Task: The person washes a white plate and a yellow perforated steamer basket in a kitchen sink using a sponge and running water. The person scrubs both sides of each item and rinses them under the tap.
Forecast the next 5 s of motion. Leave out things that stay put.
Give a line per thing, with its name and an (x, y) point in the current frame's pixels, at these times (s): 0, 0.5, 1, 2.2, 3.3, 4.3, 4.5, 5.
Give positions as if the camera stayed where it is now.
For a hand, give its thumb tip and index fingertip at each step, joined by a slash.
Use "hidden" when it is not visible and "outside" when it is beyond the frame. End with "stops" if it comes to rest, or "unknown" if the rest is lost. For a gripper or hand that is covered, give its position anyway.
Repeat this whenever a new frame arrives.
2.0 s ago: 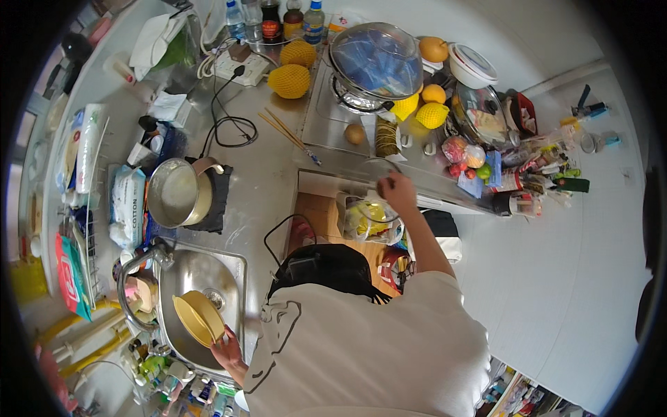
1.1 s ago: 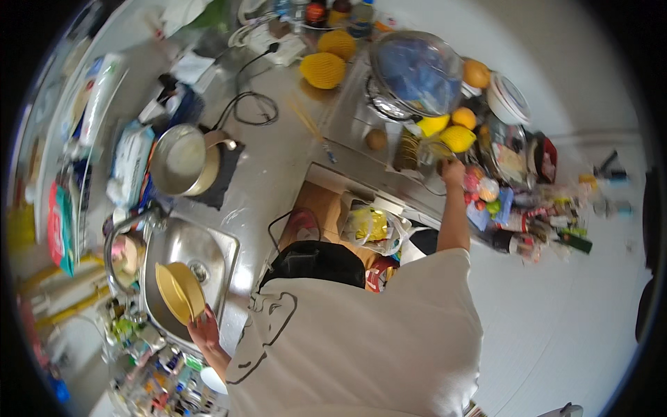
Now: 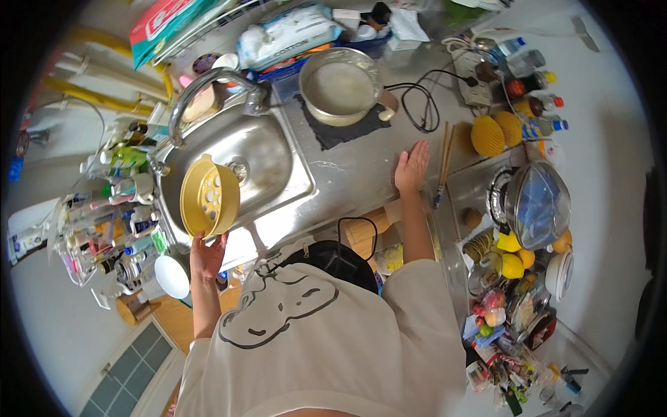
yellow perforated steamer basket: (210, 197) (197, 200) (198, 198) (201, 202) (204, 175) (206, 179) (204, 176) (216, 167)
chrome faucet lever: (256, 106) (256, 106) (256, 106) (256, 106) (250, 109) (245, 118) stops
left hand: (203, 231)/(212, 223) (191, 233)/(200, 225) (188, 227)/(198, 221) (193, 235)/(203, 227) (202, 207)/(198, 200) (189, 197)/(182, 186) (190, 195)/(184, 185) (198, 193)/(198, 183)
right hand: (397, 154)/(415, 141) (282, 188)/(279, 168) (282, 195)/(276, 191) (376, 160)/(371, 155) (260, 131)/(257, 116) (192, 163)/(189, 165) (189, 151)/(185, 156) (203, 182)/(199, 174)

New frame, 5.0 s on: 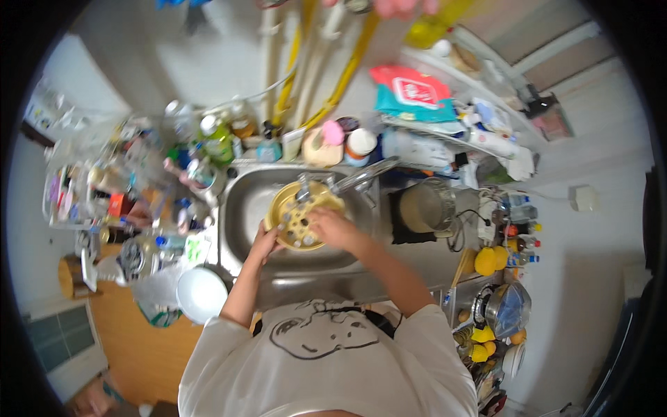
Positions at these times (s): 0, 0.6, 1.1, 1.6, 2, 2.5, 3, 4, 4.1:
yellow perforated steamer basket: (304, 215) (286, 208) (291, 214) (295, 218) (301, 219) (304, 218) (318, 220) (303, 210) (302, 212)
white dishcloth: (495, 70) (495, 70) (528, 63) (315, 234) (307, 207) (302, 213) (298, 206) (280, 225) (285, 232)
left hand: (277, 229)/(272, 218) (257, 224)/(251, 212) (264, 223)/(258, 213) (272, 219)/(266, 207) (279, 224)/(272, 209) (278, 227)/(276, 210) (290, 218)/(287, 201) (273, 210)/(276, 203) (271, 207)/(274, 203)
right hand: (312, 225)/(308, 217) (498, 69)/(498, 65) (541, 70)/(549, 76) (327, 218)/(325, 214) (300, 211)/(303, 203) (308, 210)/(306, 206) (308, 202)/(309, 194) (287, 227)/(285, 227) (286, 236)/(284, 236)

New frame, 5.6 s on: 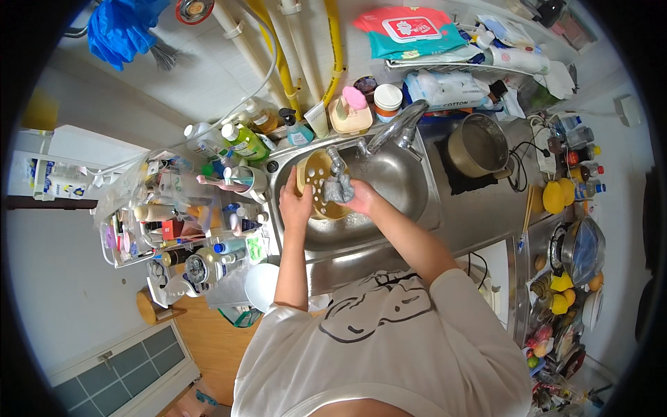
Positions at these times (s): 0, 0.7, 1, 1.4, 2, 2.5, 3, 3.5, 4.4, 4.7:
yellow perforated steamer basket: (319, 185) (362, 183) (345, 185) (348, 191) (350, 184) (353, 186) (350, 179) (337, 184) (326, 199) (323, 197)
white dishcloth: (338, 189) (359, 178) (353, 182) (344, 211) (341, 183) (352, 177) (359, 196) (365, 213) (341, 184) (336, 182)
left hand: (308, 187)/(294, 169) (326, 183)/(323, 171) (315, 193)/(318, 186) (316, 186)/(321, 180) (316, 188)/(317, 181) (342, 193)/(328, 172) (351, 199)/(324, 171) (304, 196)/(317, 183) (297, 194)/(311, 188) (299, 193)/(313, 187)
right hand: (339, 180)/(331, 178) (333, 166)/(341, 164) (339, 205)/(334, 187) (345, 225)/(343, 215) (324, 200)/(321, 185) (343, 174)/(336, 171) (357, 169)/(344, 169) (370, 183)/(362, 196) (336, 194)/(333, 187) (335, 197)/(336, 191)

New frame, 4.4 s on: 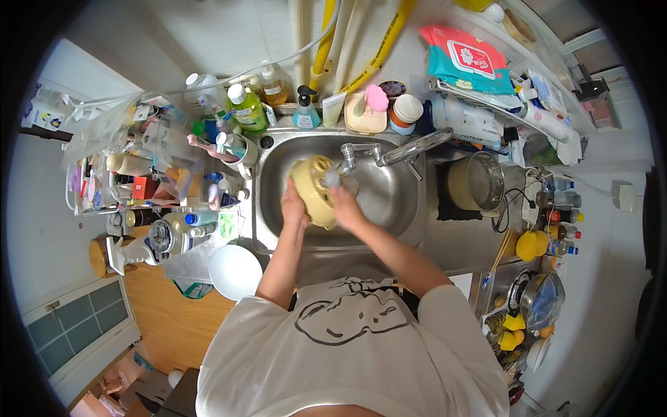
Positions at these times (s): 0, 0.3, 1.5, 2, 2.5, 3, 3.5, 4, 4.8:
yellow perforated steamer basket: (315, 191) (313, 189) (313, 194) (323, 198) (319, 188) (315, 199) (313, 196) (323, 204) (314, 195)
left hand: (287, 179)/(302, 176) (289, 178)/(305, 176) (297, 175)/(311, 179) (304, 174)/(319, 180) (286, 170)/(303, 168) (289, 179)/(306, 180) (294, 176)/(310, 184) (305, 177)/(316, 189) (283, 179)/(299, 176)
right hand: (330, 190)/(328, 182) (327, 193)/(329, 187) (331, 197)/(329, 184) (334, 205)/(328, 181) (350, 178)/(344, 178) (322, 180)/(320, 186) (328, 181)/(324, 186) (318, 186)/(316, 172) (337, 207)/(328, 188)

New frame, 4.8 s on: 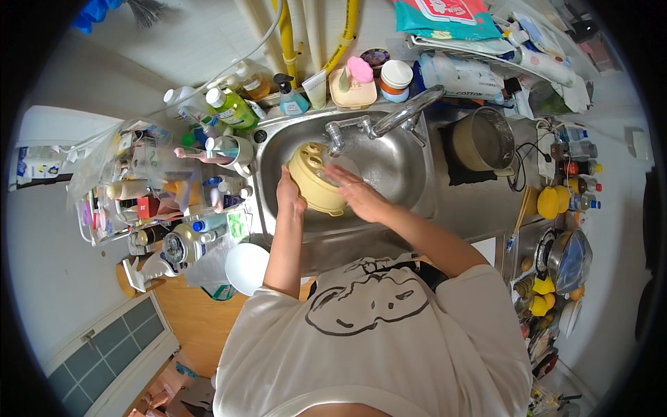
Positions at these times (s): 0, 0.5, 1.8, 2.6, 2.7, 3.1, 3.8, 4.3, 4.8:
yellow perforated steamer basket: (318, 179) (329, 176) (307, 168) (302, 165) (310, 170) (318, 178) (318, 174) (331, 187) (338, 191)
white dishcloth: (338, 171) (350, 154) (339, 147) (330, 180) (346, 167) (329, 183) (326, 173) (325, 168) (332, 157)
left hand: (284, 168)/(300, 163) (293, 166)/(311, 159) (270, 172)/(286, 159) (271, 174)/(286, 158) (274, 177)/(288, 160) (293, 176)/(308, 166) (297, 157)/(319, 158) (306, 160)/(324, 171) (315, 161)/(332, 182)
right hand: (340, 188)/(328, 170) (351, 160)/(346, 145) (340, 151)/(338, 136) (339, 169)/(335, 168) (345, 168)/(342, 162) (324, 177)/(316, 163) (327, 169)/(332, 148) (329, 167)/(325, 151) (332, 162)/(331, 148)

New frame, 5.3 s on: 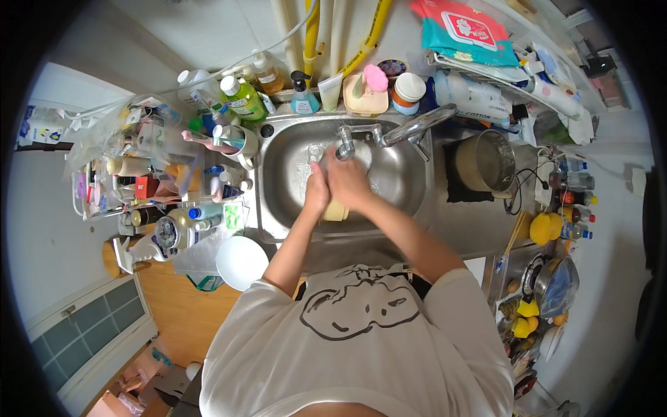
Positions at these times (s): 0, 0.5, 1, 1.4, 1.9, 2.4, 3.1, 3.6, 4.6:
yellow perforated steamer basket: (336, 194) (342, 194) (347, 177) (322, 167) (318, 169) (332, 170) (335, 173) (320, 182) (333, 178)
white dishcloth: (342, 158) (347, 157) (343, 162) (340, 167) (336, 178) (327, 176) (315, 174) (332, 177) (323, 160)
left hand: (313, 163)/(331, 171) (331, 164)/(342, 173) (307, 162)/(321, 158) (301, 167)/(314, 159) (291, 166)/(303, 155) (300, 176)/(310, 163) (297, 170)/(309, 161) (296, 167)/(313, 162) (298, 161)/(314, 156)
right hand: (328, 170)/(332, 156) (339, 153)/(336, 161) (379, 162)/(364, 163) (336, 173)/(343, 151) (337, 184)/(334, 159) (367, 140)/(356, 146) (321, 189)/(309, 159) (328, 185)/(330, 163) (323, 168)/(322, 143)

